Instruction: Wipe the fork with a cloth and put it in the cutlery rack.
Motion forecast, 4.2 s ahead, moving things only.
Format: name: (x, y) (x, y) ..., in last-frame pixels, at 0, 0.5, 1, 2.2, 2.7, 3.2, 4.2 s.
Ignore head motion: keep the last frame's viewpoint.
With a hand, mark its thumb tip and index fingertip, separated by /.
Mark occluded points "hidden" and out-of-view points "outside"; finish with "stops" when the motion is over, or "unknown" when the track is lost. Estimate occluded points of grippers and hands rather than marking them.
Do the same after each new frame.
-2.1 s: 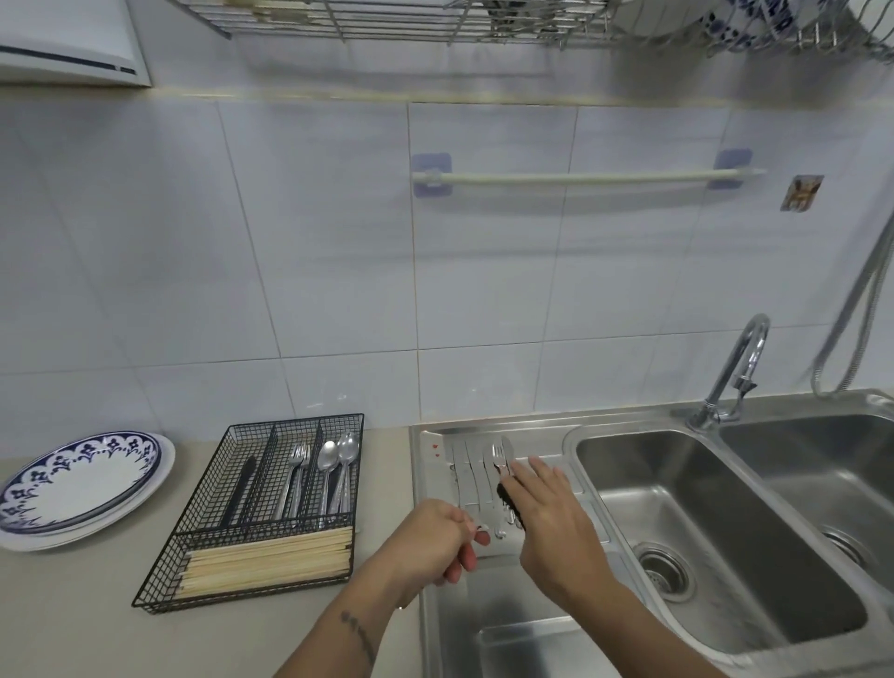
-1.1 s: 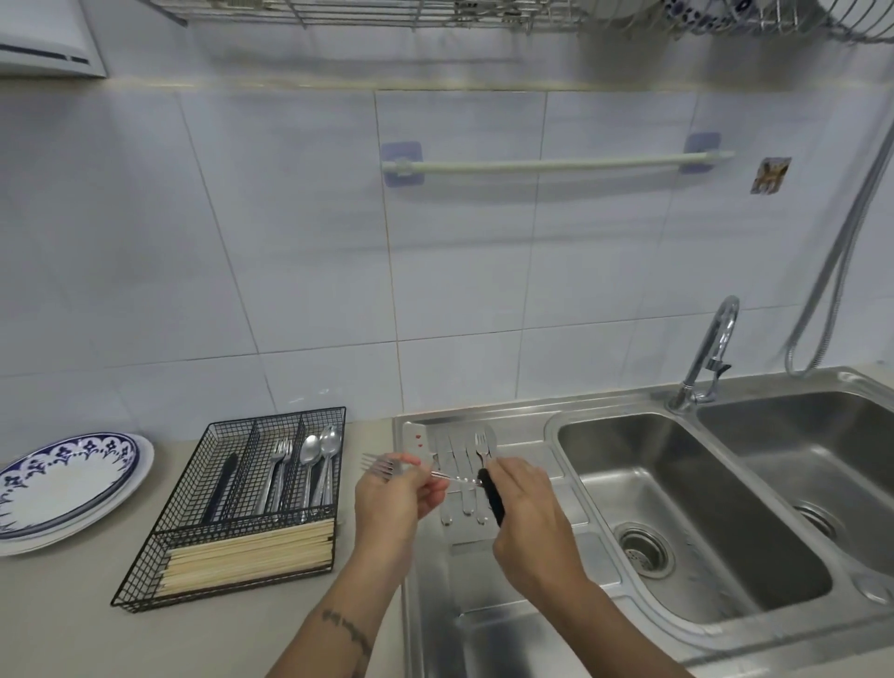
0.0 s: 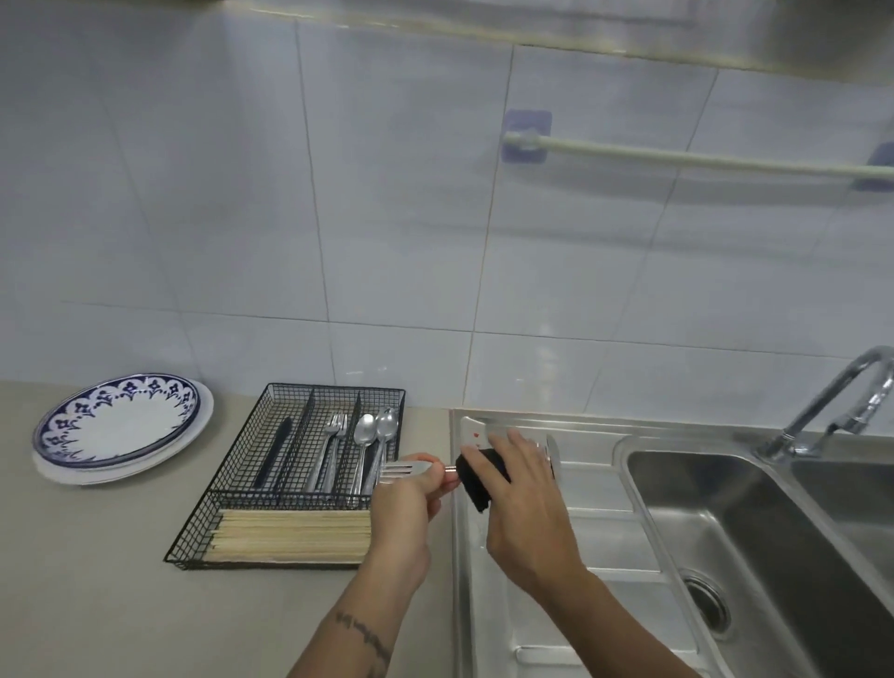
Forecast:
black cloth: (478, 478) (443, 453) (448, 478) (633, 530) (646, 520) (647, 527) (561, 537)
metal fork: (446, 471) (353, 454) (322, 452) hidden hidden hidden hidden
metal fork: (547, 477) (547, 477) (547, 477) (549, 497) (546, 471) (541, 476) (517, 548)
left hand: (442, 472)/(440, 460) (340, 439)/(349, 438) (325, 429)/(333, 423) (552, 487)/(550, 485) (556, 486)/(552, 485) (546, 498)/(549, 494) (495, 548)/(526, 561)
right hand: (497, 505)/(470, 445) (470, 477)/(437, 435) (465, 495)/(439, 452) (658, 545)/(627, 496) (667, 535)/(635, 492) (669, 543)/(638, 492) (592, 571)/(565, 511)

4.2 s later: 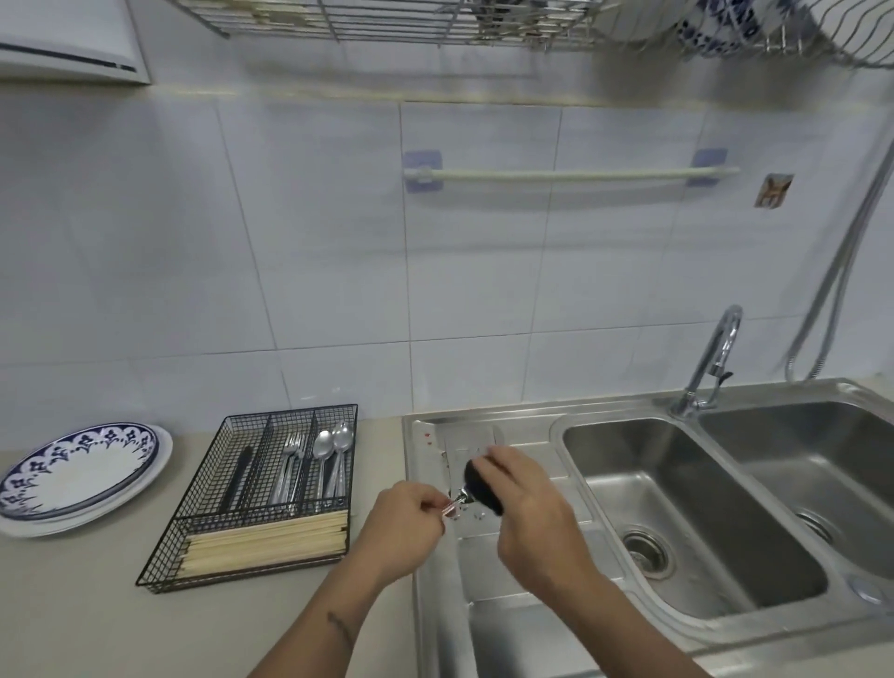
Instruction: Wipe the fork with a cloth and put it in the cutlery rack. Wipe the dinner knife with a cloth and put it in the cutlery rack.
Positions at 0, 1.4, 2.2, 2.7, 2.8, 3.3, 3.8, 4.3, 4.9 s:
black cloth: (481, 486) (508, 463) (500, 448) (466, 452) (459, 458) (401, 495) (376, 487) (413, 493) (506, 502)
metal fork: (453, 507) (490, 428) (480, 420) (434, 431) (413, 431) (279, 476) (257, 449) hidden hidden
left hand: (431, 508)/(457, 513) (463, 441)/(471, 434) (457, 431)/(469, 436) (418, 442)/(432, 443) (400, 441)/(413, 443) (279, 466)/(296, 472) (278, 456)/(293, 443) (300, 453)/(313, 438) (447, 486)/(451, 489)
right hand: (509, 510)/(480, 464) (520, 481)/(501, 439) (513, 480)/(498, 424) (487, 481)/(463, 434) (471, 483)/(451, 440) (411, 497)/(393, 470) (387, 486)/(374, 467) (426, 493)/(407, 469) (529, 512)/(498, 476)

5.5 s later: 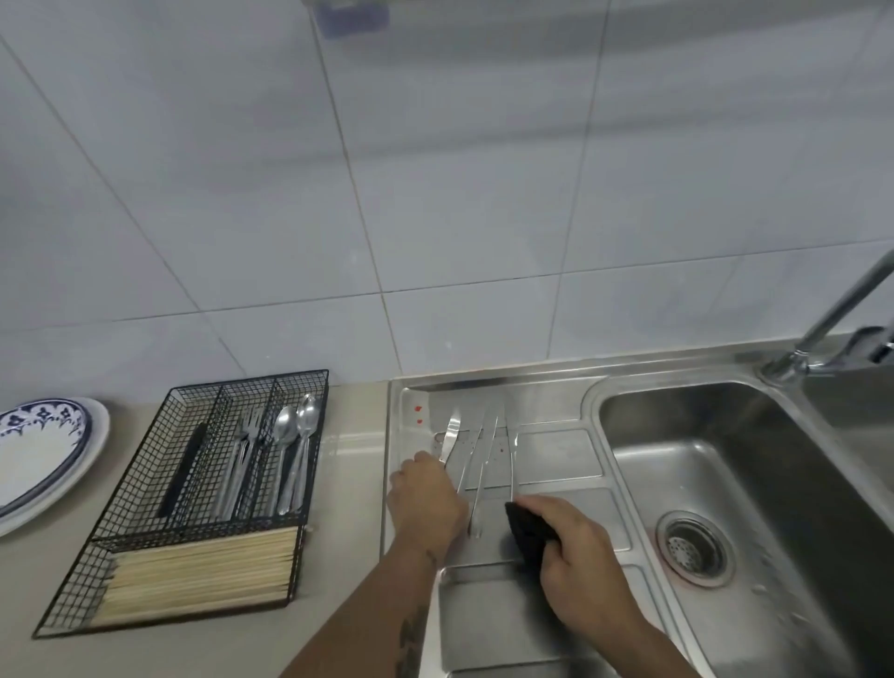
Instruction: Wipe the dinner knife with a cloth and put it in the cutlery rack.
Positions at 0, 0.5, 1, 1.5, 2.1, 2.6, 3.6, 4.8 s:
black cloth: (527, 534) (505, 548) (394, 536) (388, 505) (368, 523) (336, 518) (336, 558) (269, 570)
metal dinner knife: (443, 459) (417, 491) (332, 554) (310, 542) (308, 550) (292, 543) (240, 524) (248, 505)
left hand: (444, 490)/(427, 467) (407, 503)/(405, 483) (311, 535)/(334, 527) (275, 527)/(311, 521) (292, 540)/(316, 555) (294, 538)/(298, 560) (248, 518)/(241, 501) (254, 494)/(253, 495)
right hand: (561, 554)/(512, 500) (540, 562)/(489, 509) (422, 574)/(386, 522) (428, 543)/(391, 469) (393, 571)/(358, 509) (373, 547)/(326, 493) (347, 588)/(327, 536) (252, 577)/(278, 490)

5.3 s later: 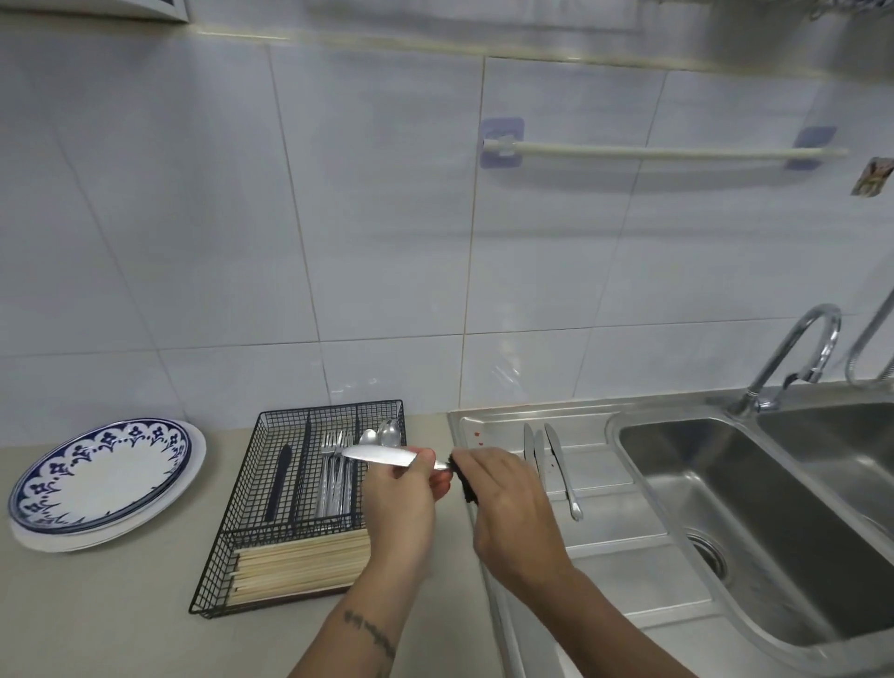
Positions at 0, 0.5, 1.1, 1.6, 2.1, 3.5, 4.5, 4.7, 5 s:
black cloth: (464, 482) (469, 486) (401, 490) (414, 483) (460, 493) (584, 494) (483, 470) (543, 450) (487, 459)
metal dinner knife: (429, 463) (385, 462) (284, 469) (287, 473) hidden (290, 479) stops
metal dinner knife: (529, 450) (529, 450) (529, 450) (529, 450) (529, 450) (542, 475) (462, 478) (450, 479) (463, 479)
left hand: (425, 455)/(429, 456) (379, 449)/(386, 454) (278, 441)/(288, 451) (287, 461)/(293, 463) (332, 447)/(339, 425) (523, 487)/(515, 477) (449, 485)/(454, 497) (425, 477)/(444, 476) (450, 465)/(452, 491)
right hand: (485, 498)/(455, 460) (481, 499)/(458, 472) (413, 479)/(386, 455) (426, 470)/(402, 449) (476, 497)/(451, 458) (604, 510)/(585, 483) (519, 499)/(484, 455) (563, 490)/(546, 439) (518, 493)/(490, 446)

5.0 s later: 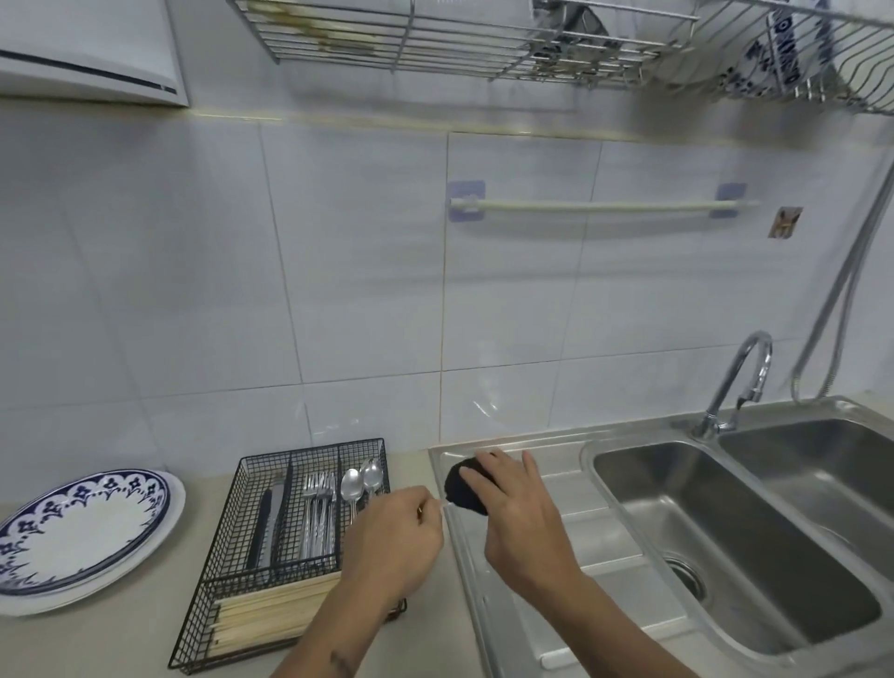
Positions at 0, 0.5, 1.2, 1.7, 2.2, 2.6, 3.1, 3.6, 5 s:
black cloth: (465, 486) (473, 515) (472, 484) (454, 502) (450, 497) (448, 501) (388, 529) (386, 501) (532, 534)
metal dinner knife: (443, 505) (447, 538) (405, 531) (393, 492) (387, 495) (394, 503) (335, 499) (265, 508) (264, 524)
left hand: (431, 493)/(434, 519) (437, 531)/(447, 555) (402, 540)/(417, 542) (385, 495)/(393, 482) (398, 488)/(400, 487) (392, 492)/(405, 499) (332, 491)/(345, 498) (249, 498)/(265, 504) (472, 525)/(482, 510)
right hand: (496, 518)/(467, 473) (498, 546)/(472, 497) (499, 503)/(477, 462) (485, 534)/(457, 488) (481, 529)/(449, 477) (474, 539)/(441, 483) (413, 549)/(373, 507) (407, 505)/(373, 477) (554, 538)/(527, 495)

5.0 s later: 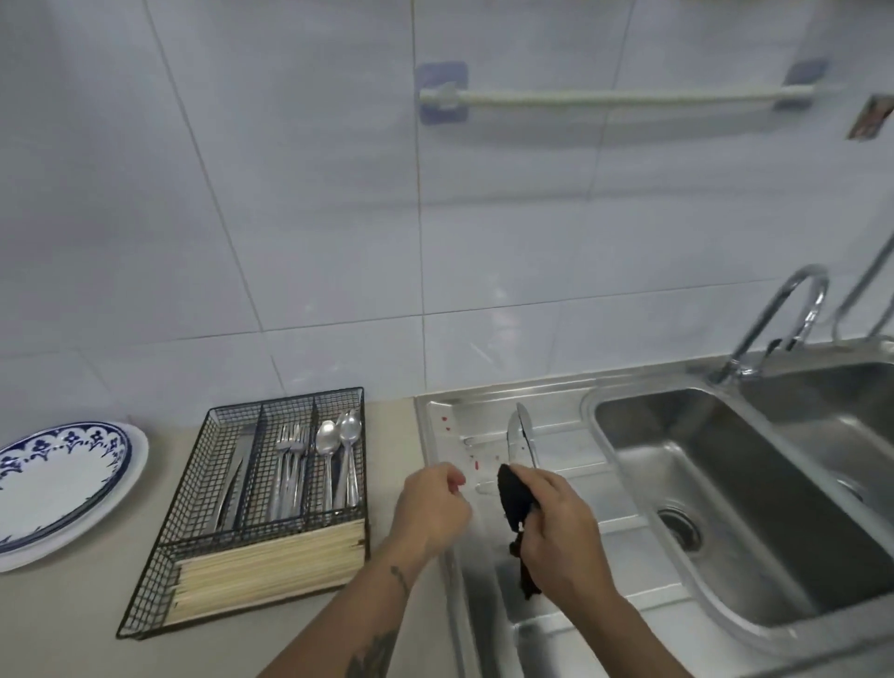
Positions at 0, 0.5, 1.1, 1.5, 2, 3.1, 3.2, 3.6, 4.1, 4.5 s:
black cloth: (514, 506) (601, 489) (584, 500) (528, 479) (415, 468) (421, 461) (395, 469) (467, 437) (393, 480) (395, 481)
metal dinner knife: (513, 442) (522, 449) (502, 468) (460, 487) (390, 480) (374, 493) (372, 486) (362, 485) (323, 480) (327, 471)
left hand: (450, 490)/(463, 472) (516, 477)/(512, 473) (492, 488)/(485, 476) (437, 496)/(443, 490) (368, 480)/(385, 482) (370, 490)/(377, 504) (378, 480)/(381, 492) (364, 496)/(373, 498) (323, 476)/(338, 469) (330, 473)/(332, 461)
right hand: (539, 511)/(511, 463) (623, 497)/(595, 454) (607, 511)/(575, 465) (551, 496)/(524, 451) (452, 501)/(416, 452) (452, 499)/(416, 452) (434, 499)/(393, 461) (493, 450)/(470, 405) (424, 492)/(394, 447) (424, 523)/(392, 466)

